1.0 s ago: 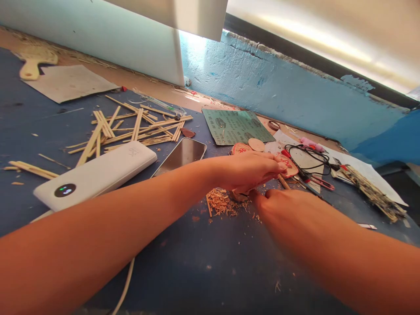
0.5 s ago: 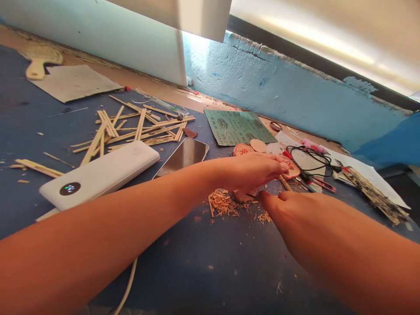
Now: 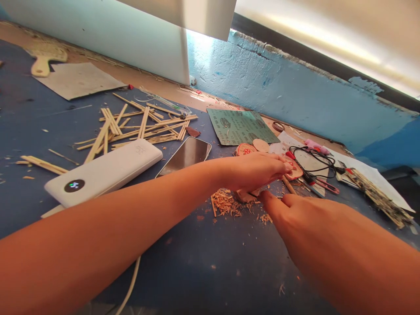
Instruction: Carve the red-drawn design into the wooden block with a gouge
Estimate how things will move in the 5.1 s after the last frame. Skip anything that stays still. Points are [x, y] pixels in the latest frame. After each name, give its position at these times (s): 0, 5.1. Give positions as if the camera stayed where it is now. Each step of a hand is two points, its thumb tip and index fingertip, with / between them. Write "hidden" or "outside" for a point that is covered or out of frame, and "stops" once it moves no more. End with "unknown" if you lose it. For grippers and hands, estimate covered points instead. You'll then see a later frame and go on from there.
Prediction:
wooden-handled carving gouge: [257, 198] [266, 154]
left hand: [297, 169]/[296, 176] [243, 211]/[249, 188]
right hand: [273, 241]/[266, 226] [253, 138]/[261, 147]

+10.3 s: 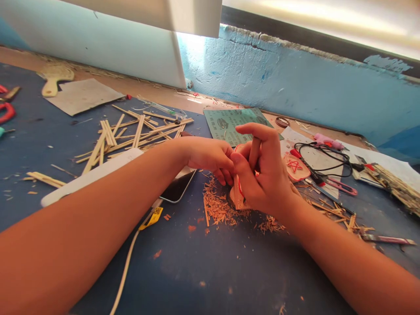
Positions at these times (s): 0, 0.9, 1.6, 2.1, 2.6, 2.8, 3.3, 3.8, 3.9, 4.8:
wooden-handled carving gouge: [253, 157] [255, 152] [254, 153] [246, 160] [260, 152] [261, 150] [256, 151] [261, 151] [263, 150] [258, 154]
left hand: [237, 177]/[238, 183] [245, 182]/[242, 183] [244, 184]/[241, 182] [240, 180]/[242, 183] [247, 179]/[246, 183] [248, 180]/[243, 183] [246, 182]/[238, 184] [250, 181]/[243, 185] [251, 179]/[243, 186] [247, 179]/[240, 187]
right hand: [237, 158]/[236, 133] [245, 146]/[243, 120] [245, 146]/[241, 125] [240, 152]/[236, 139] [253, 142]/[252, 126] [252, 142]/[254, 124] [248, 146]/[246, 130] [252, 142]/[254, 127] [254, 141]/[256, 126] [246, 156]/[251, 117]

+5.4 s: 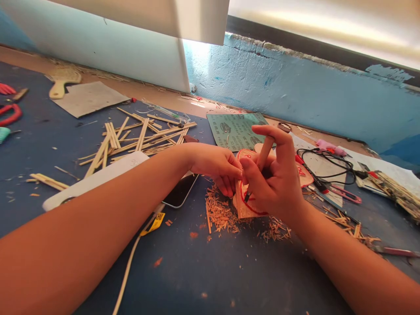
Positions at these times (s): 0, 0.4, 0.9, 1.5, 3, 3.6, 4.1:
right hand: [242, 164]/[250, 131] [245, 164]/[247, 139] [245, 163]/[248, 132] [249, 159]/[257, 126] [250, 161]/[252, 134] [249, 161]/[252, 136] [248, 161]/[250, 137]

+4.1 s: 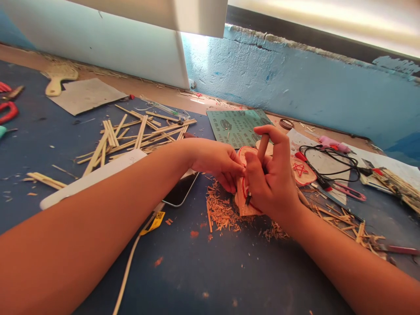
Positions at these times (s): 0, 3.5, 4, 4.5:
wooden-handled carving gouge: [260, 159] [257, 161] [254, 164] [246, 170]
right hand: [249, 159]/[252, 134] [246, 155]/[248, 139] [243, 156]/[244, 142] [234, 163]/[234, 147]

